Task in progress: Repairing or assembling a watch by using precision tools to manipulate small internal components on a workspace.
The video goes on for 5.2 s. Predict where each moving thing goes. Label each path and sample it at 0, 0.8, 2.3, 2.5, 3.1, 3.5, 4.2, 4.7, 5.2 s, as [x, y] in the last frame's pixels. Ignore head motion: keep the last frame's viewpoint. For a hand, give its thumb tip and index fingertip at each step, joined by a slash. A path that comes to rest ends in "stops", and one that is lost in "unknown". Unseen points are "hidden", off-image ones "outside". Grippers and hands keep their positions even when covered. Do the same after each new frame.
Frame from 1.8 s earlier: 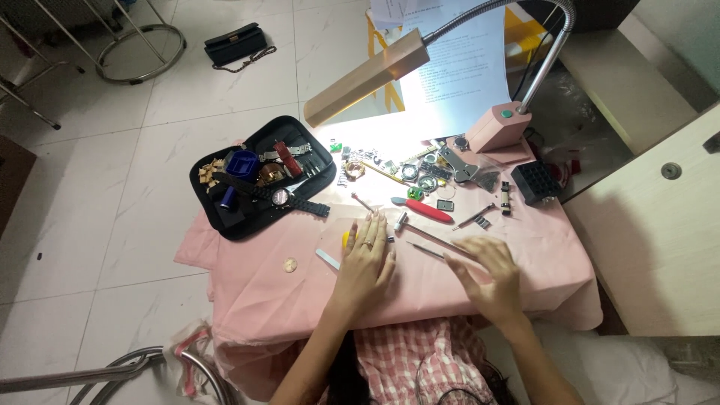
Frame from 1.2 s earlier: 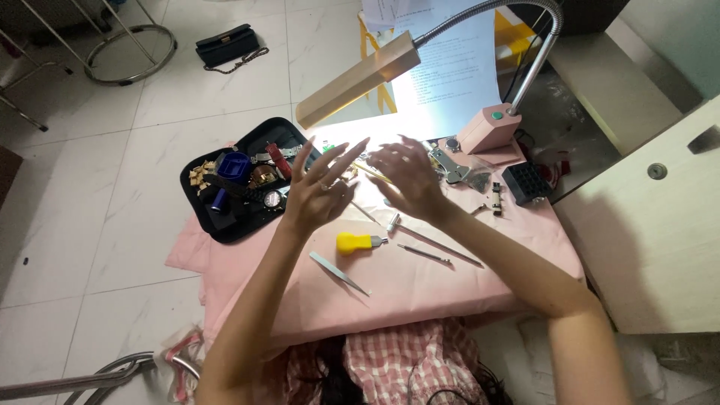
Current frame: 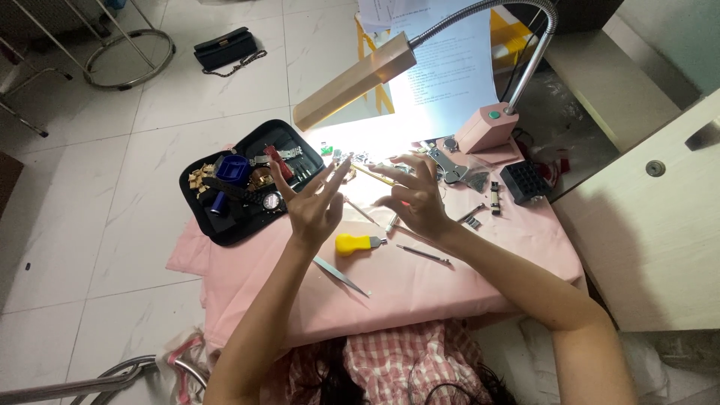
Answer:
yellow-handled case opener: [357, 243] [357, 243] [357, 243] [357, 243] [357, 243] [357, 243] [356, 221] [372, 211] [409, 160]
left hand: [332, 184]/[350, 164] [322, 180]/[333, 162] [403, 250]/[421, 206] [401, 237]/[417, 194] [380, 211]/[384, 211] [364, 226]/[356, 214] [367, 217]/[360, 190] [373, 217]/[363, 187] [393, 239]/[383, 227]
right hand: [369, 202]/[388, 204] [400, 179]/[391, 160] [362, 242]/[347, 220] [365, 231]/[345, 214] [397, 199]/[400, 137] [346, 258]/[341, 233] [356, 235]/[346, 211] [363, 222]/[355, 197] [400, 168]/[400, 154]

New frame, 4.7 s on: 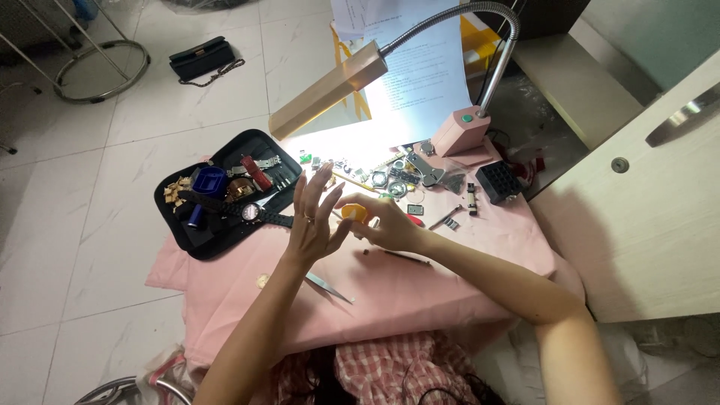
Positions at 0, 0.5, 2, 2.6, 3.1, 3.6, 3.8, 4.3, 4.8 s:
yellow-handled case opener: [354, 213] [389, 161] [363, 207] [351, 252] [351, 278] stops
small metal watch hammer: [399, 236] [399, 236] [399, 236] [399, 236] [399, 236] [399, 236] [403, 248] [410, 243] [386, 246]
left hand: [355, 218]/[344, 188] [377, 239]/[367, 229] [367, 243]/[358, 237] [357, 248]/[361, 229] [351, 230]/[354, 223] [353, 248]/[359, 229] stops
right hand: [346, 223]/[337, 199] [381, 169]/[380, 155] [354, 216]/[350, 194] [345, 264]/[334, 242] [377, 240]/[376, 220] [422, 263]/[432, 255] [427, 259]/[431, 250] [429, 256]/[431, 249] [408, 251]/[406, 248]

